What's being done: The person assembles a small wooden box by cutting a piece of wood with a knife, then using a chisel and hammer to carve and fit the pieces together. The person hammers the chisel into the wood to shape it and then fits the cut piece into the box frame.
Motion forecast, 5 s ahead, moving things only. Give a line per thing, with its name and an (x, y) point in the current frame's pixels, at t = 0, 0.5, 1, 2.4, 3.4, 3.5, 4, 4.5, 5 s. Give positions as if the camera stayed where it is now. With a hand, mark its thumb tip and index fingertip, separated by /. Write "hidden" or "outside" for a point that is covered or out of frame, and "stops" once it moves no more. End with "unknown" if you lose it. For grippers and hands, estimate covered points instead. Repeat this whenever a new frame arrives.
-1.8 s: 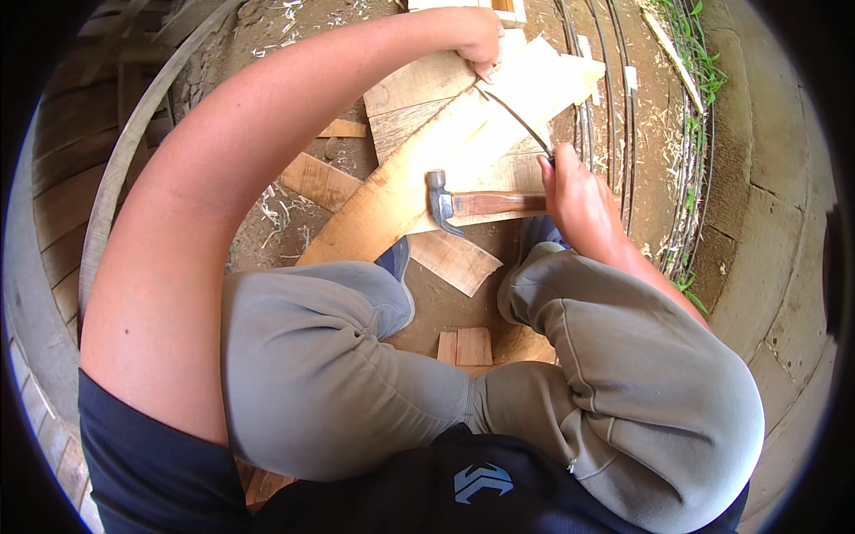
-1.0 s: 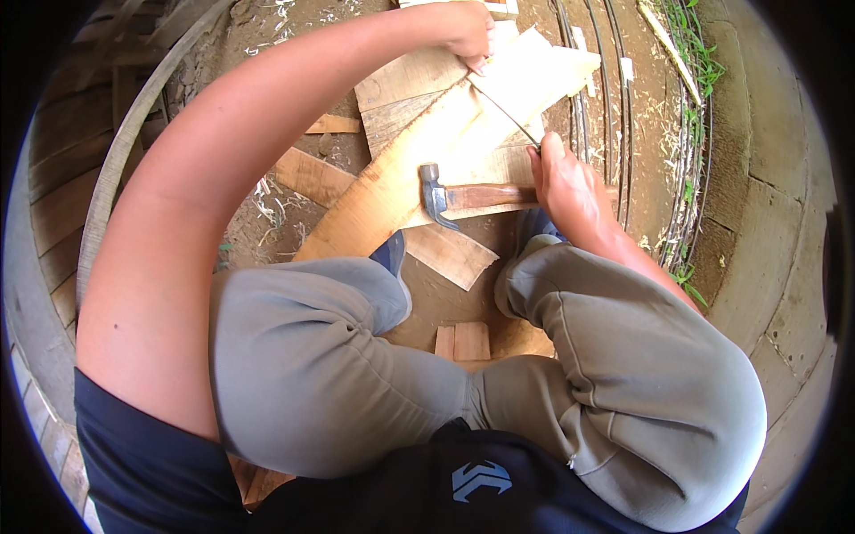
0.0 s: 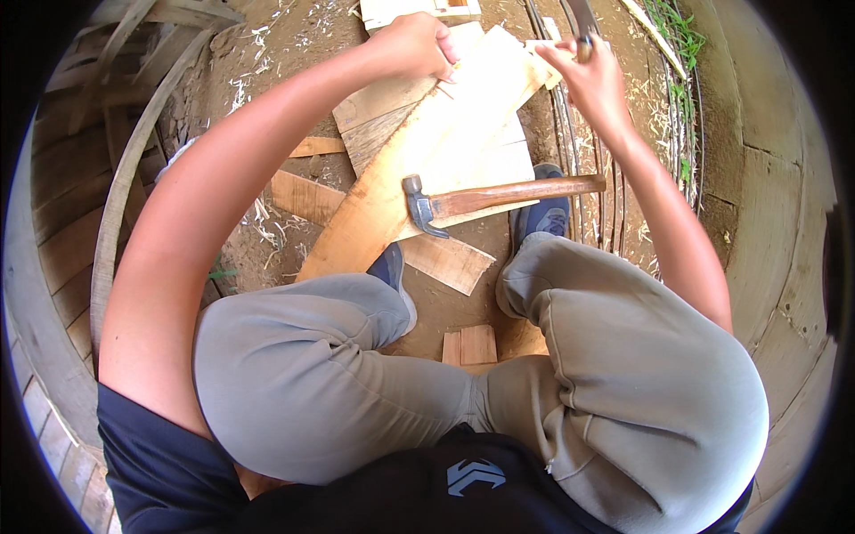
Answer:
curved knife with wooden handle: (581, 24) (543, 20) (570, 17) (586, 39) (597, 45) (617, 50) (541, 168) (532, 157) (528, 155)
small pale wooden panel: (489, 64) (491, 63) (497, 55) (509, 87) (508, 88) (511, 91) (505, 92) (514, 93) (515, 93)
left hand: (444, 78)/(447, 60) (451, 80)/(450, 57) (480, 41)/(470, 44) (492, 96)/(514, 54) (500, 82)/(531, 45) (493, 95)/(525, 51) (493, 94)/(533, 54) stops
right hand: (546, 43)/(563, 53) (509, 38)/(525, 26) (538, 28)/(547, 29) (538, 64)/(555, 62) (556, 58)/(565, 64) (581, 61)/(582, 76) (563, 195)/(574, 190) (554, 185)/(566, 184) (551, 186)/(568, 190)

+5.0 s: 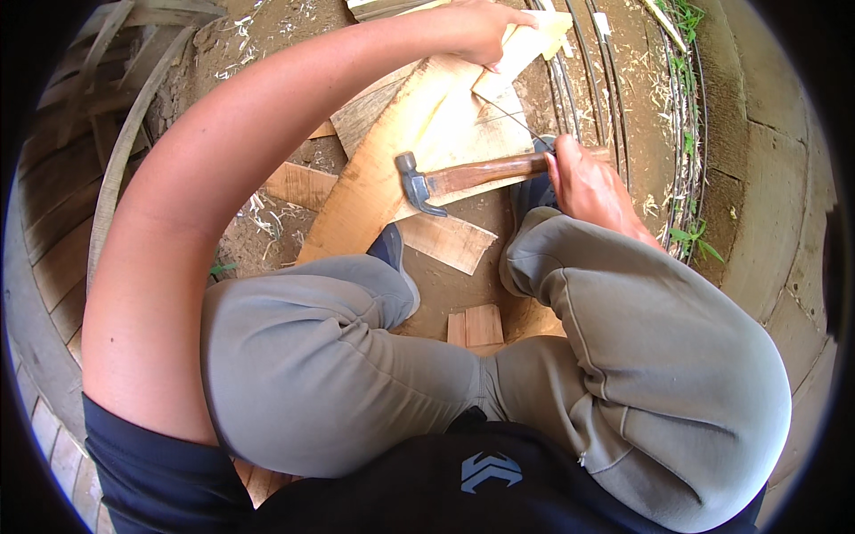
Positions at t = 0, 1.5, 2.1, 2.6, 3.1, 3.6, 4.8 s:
curved knife with wooden handle: (525, 127) (499, 10) (523, 13) (511, 18) stops
small pale wooden panel: (508, 64) (473, 38) (474, 44) (480, 53) stops
left hand: (490, 64)/(525, 26) (444, 16)/(431, 17) (437, 37)/(427, 28) (438, 45)/(427, 41) stops
right hand: (551, 158)/(569, 162) (470, 76)/(499, 49) (491, 84)/(520, 68) (496, 91)/(515, 70) stops

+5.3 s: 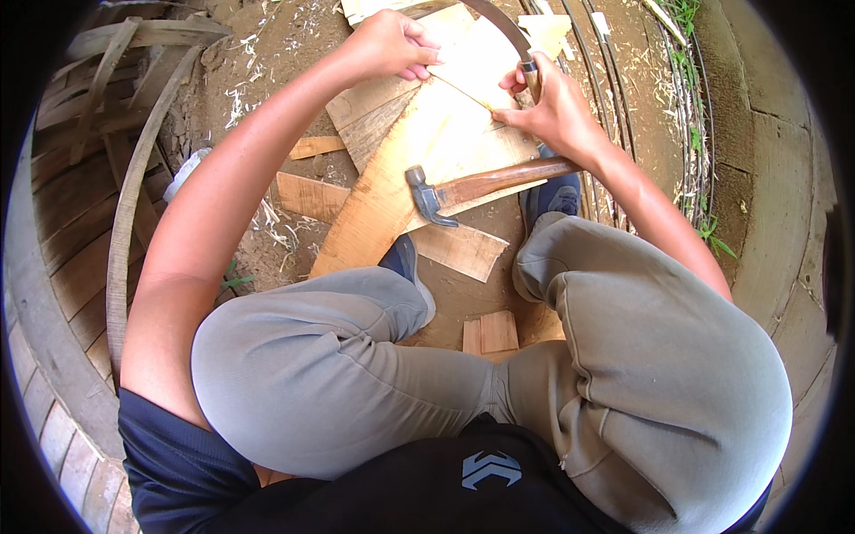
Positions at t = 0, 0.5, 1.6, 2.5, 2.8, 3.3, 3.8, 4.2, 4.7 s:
curved knife with wooden handle: (509, 29) (512, 34) (512, 33) (589, 116) (506, 112) (488, 107) (484, 105) (492, 109) (514, 126)
small pale wooden panel: (478, 63) (480, 65) (483, 68) (497, 67) (497, 66) (492, 65) (494, 67) stops
left hand: (439, 56)/(433, 54) (439, 56)/(434, 56) (445, 59)/(459, 57) (462, 78)/(463, 61) (461, 76)/(465, 60) (464, 55)/(463, 51) (459, 70)/(464, 54) (469, 55)/(471, 53) (457, 65)/(466, 59)
right hand: (500, 111)/(516, 78) (502, 117)/(515, 79) (502, 116)/(517, 80) (591, 148)/(592, 141) (533, 146)/(545, 140) (516, 136)/(530, 131) (512, 133)/(523, 127) (517, 146)/(532, 140) (555, 167)/(568, 163)

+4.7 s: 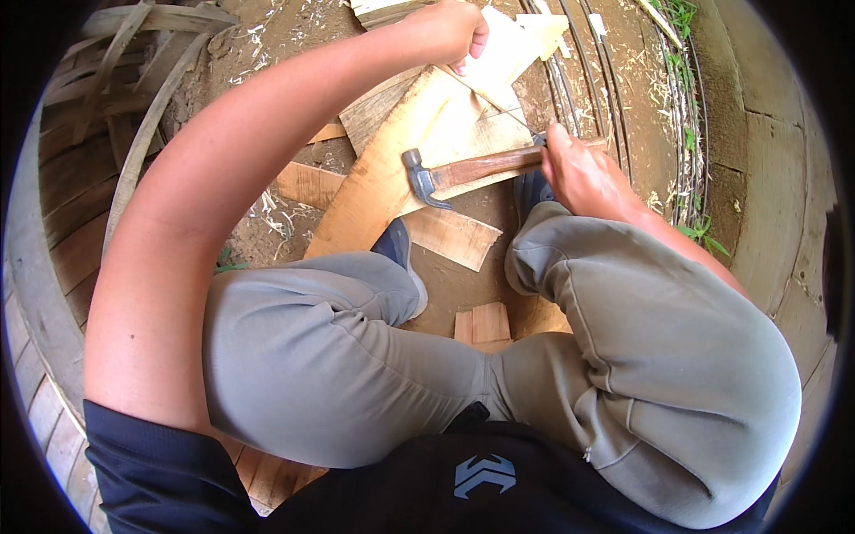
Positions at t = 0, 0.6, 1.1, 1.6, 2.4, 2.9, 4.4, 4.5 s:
curved knife with wooden handle: (509, 115) (492, 98) (486, 96) (513, 119) (488, 99) stops
right hand: (548, 155)/(561, 152) (524, 129)/(538, 124) (517, 126)/(532, 124) (550, 158)/(562, 151) (520, 127)/(533, 124) (509, 129)/(524, 125) (520, 133)/(536, 129) (515, 125)/(530, 121)

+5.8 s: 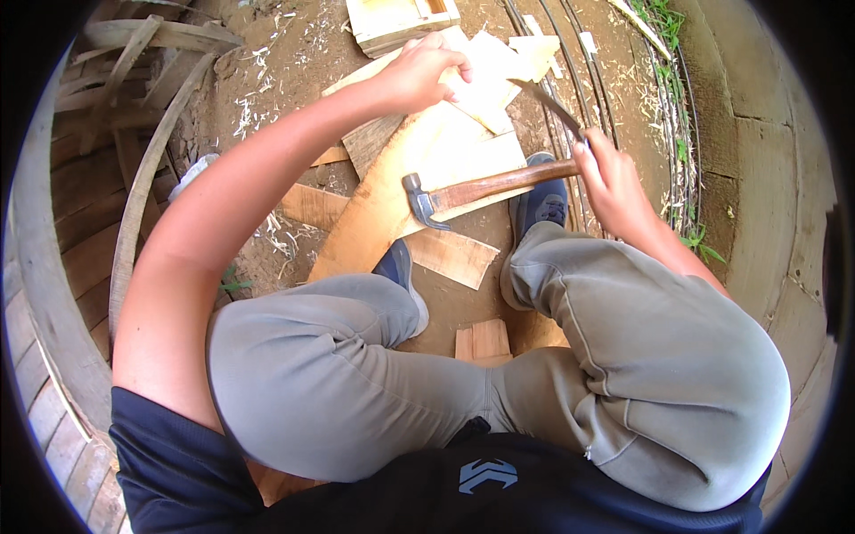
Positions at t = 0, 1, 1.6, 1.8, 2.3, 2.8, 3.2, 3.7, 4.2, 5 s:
curved knife with wooden handle: (556, 108) (514, 71) (505, 126) (504, 130) (514, 144) (505, 127) (506, 126) (496, 110) (495, 114) (517, 137)
left hand: (451, 99)/(461, 78) (401, 131)/(388, 108) (414, 147)/(403, 104) (412, 148)/(401, 106) (412, 145)/(403, 105) (411, 148)/(396, 114) (365, 195)/(341, 171) (330, 255)/(300, 222) (361, 104)/(364, 68) (424, 133)/(440, 73)
right hand: (576, 146)/(586, 154) (544, 99)/(551, 108) (550, 159)/(549, 141) (550, 161)/(549, 144) (562, 175)/(560, 157) (559, 157)/(560, 146) (554, 144)/(562, 142) (551, 103)/(535, 91) (550, 106)/(553, 103) (563, 161)/(563, 150)

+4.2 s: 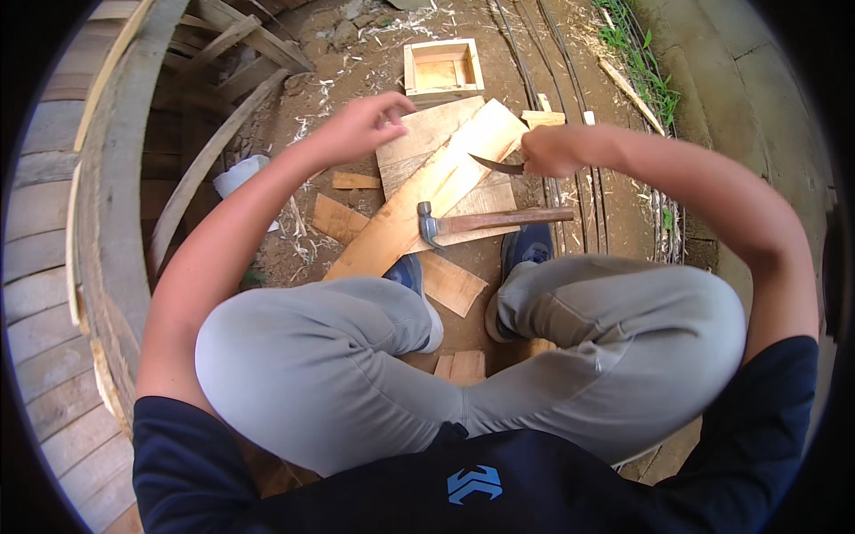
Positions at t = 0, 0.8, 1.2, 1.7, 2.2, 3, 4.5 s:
curved knife with wooden handle: (501, 167) (513, 185) (510, 185) (511, 186) (501, 182) hidden (441, 122)
left hand: (404, 137)/(412, 112) (444, 175)/(466, 130) (444, 175)/(464, 130) unknown
right hand: (544, 164)/(547, 164) (545, 205)/(547, 197) (544, 206)/(551, 205) (545, 208)/(548, 203) (537, 204)/(541, 205) (504, 141)/(492, 128) (502, 129)/(509, 126)

